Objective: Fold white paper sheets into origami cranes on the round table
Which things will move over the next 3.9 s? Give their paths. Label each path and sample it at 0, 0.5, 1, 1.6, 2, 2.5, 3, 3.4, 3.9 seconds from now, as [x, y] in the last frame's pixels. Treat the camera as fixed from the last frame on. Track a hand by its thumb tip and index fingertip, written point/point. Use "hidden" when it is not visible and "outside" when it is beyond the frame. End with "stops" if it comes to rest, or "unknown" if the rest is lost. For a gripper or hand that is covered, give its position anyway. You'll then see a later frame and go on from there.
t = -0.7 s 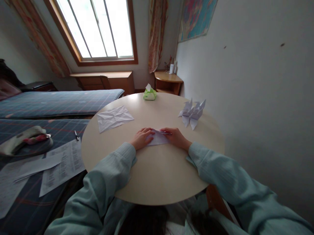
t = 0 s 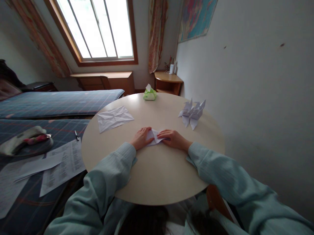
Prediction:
white origami paper: [155, 138] [154, 139] [156, 139] [160, 139] [161, 134] [157, 133] stops
left hand: [154, 139]/[152, 130] [151, 136]/[155, 132] [154, 139]/[158, 132] [156, 140]/[158, 133] [159, 139]/[158, 129] [159, 140]/[157, 126] [158, 136]/[159, 130] [156, 135]/[159, 133] [155, 137]/[157, 129]
right hand: [162, 140]/[156, 140] [162, 146]/[155, 143] [163, 145]/[156, 136] [180, 159]/[172, 145] [177, 138]/[173, 136] [160, 132]/[156, 127] [161, 131]/[159, 129] stops

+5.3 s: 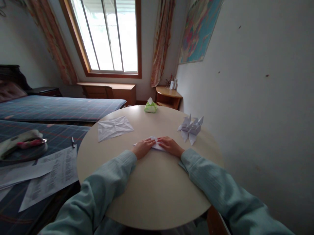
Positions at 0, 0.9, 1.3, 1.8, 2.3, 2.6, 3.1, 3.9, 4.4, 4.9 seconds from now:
white origami paper: [156, 144] [156, 136] [154, 142] [153, 143] [154, 142] [154, 139] [153, 139] [154, 146] [155, 145] [154, 148]
left hand: [151, 146]/[158, 143] [149, 140]/[152, 132] [150, 136]/[150, 131] [146, 136]/[148, 138] [149, 138]/[148, 131] [154, 146]/[157, 146] [155, 146]/[157, 140] [147, 142]/[148, 133] [143, 144]/[151, 142] [149, 144]/[150, 146]
right hand: [160, 143]/[157, 141] [155, 140]/[154, 137] [158, 138]/[154, 136] [159, 140]/[155, 136] [160, 140]/[155, 139] [160, 139]/[155, 136] [159, 140]/[153, 136] [159, 141]/[154, 140] [160, 142]/[154, 139] [158, 138]/[155, 143]

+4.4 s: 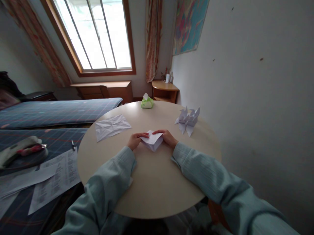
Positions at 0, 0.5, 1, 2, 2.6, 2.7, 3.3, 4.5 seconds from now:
white origami paper: [153, 140] [153, 142] [151, 147] [155, 143] [155, 144] [155, 143] [154, 143] [155, 141]
left hand: [142, 140]/[150, 137] [148, 139]/[149, 141] [152, 141]/[152, 133] [157, 148]/[155, 137] [154, 149]/[154, 138] [153, 146]/[154, 137] [146, 144]/[153, 136] [150, 138]/[151, 132]
right hand: [158, 136]/[152, 134] [156, 132]/[154, 138] [151, 143]/[149, 135] [157, 148]/[155, 137] [159, 148]/[155, 138] [159, 145]/[155, 138] [161, 141]/[159, 140] [161, 136]/[158, 132]

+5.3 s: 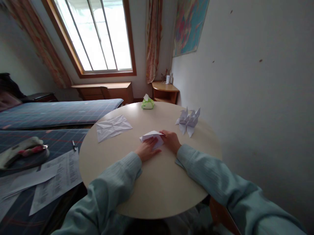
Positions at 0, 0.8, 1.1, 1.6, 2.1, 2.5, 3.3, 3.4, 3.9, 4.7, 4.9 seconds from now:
left hand: [160, 150]/[158, 140] [163, 145]/[161, 135] [162, 144]/[160, 135] [161, 142]/[161, 135] [161, 142]/[161, 133] [154, 145]/[158, 140] [153, 148]/[157, 144] [153, 148]/[157, 145] [153, 148]/[154, 147] [152, 148]/[154, 144] [150, 148]/[153, 141]
right hand: [160, 135]/[159, 134] [161, 133]/[163, 132] [163, 131]/[164, 129] [161, 142]/[160, 142] [164, 146]/[160, 137] [164, 137]/[160, 137] [159, 135]/[157, 134] [158, 135]/[157, 134] [155, 135]/[155, 133] [153, 135]/[153, 134] [153, 136]/[152, 134]

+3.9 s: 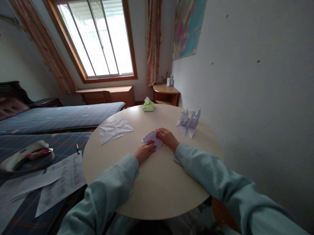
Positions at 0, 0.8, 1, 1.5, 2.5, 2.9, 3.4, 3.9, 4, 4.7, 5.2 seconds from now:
left hand: [155, 150]/[156, 148] [154, 150]/[156, 145] [152, 150]/[155, 143] [153, 149]/[158, 147] [153, 150]/[159, 147] [153, 150]/[159, 147] [152, 150]/[158, 147] [152, 150]/[159, 147] [153, 150]/[159, 147] [156, 146]/[157, 145] [159, 138]/[156, 136]
right hand: [157, 136]/[156, 135] [155, 137]/[154, 135] [155, 138]/[154, 135] [155, 137]/[154, 136] [154, 139]/[154, 138] [155, 138]/[154, 137] [155, 137]/[153, 129] [155, 135]/[154, 133] [156, 135]/[154, 133] [156, 135]/[156, 133] [158, 136]/[157, 133]

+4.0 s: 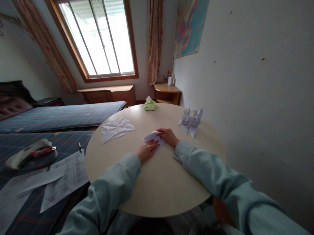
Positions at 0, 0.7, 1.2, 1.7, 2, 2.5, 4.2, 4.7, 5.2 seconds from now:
left hand: [154, 149]/[160, 146] [158, 145]/[159, 144] [160, 137]/[157, 135] [161, 137]/[159, 135] [160, 137]/[158, 135] [158, 137]/[156, 134] [161, 139]/[160, 136] [160, 138]/[159, 137] [160, 135]/[158, 137]

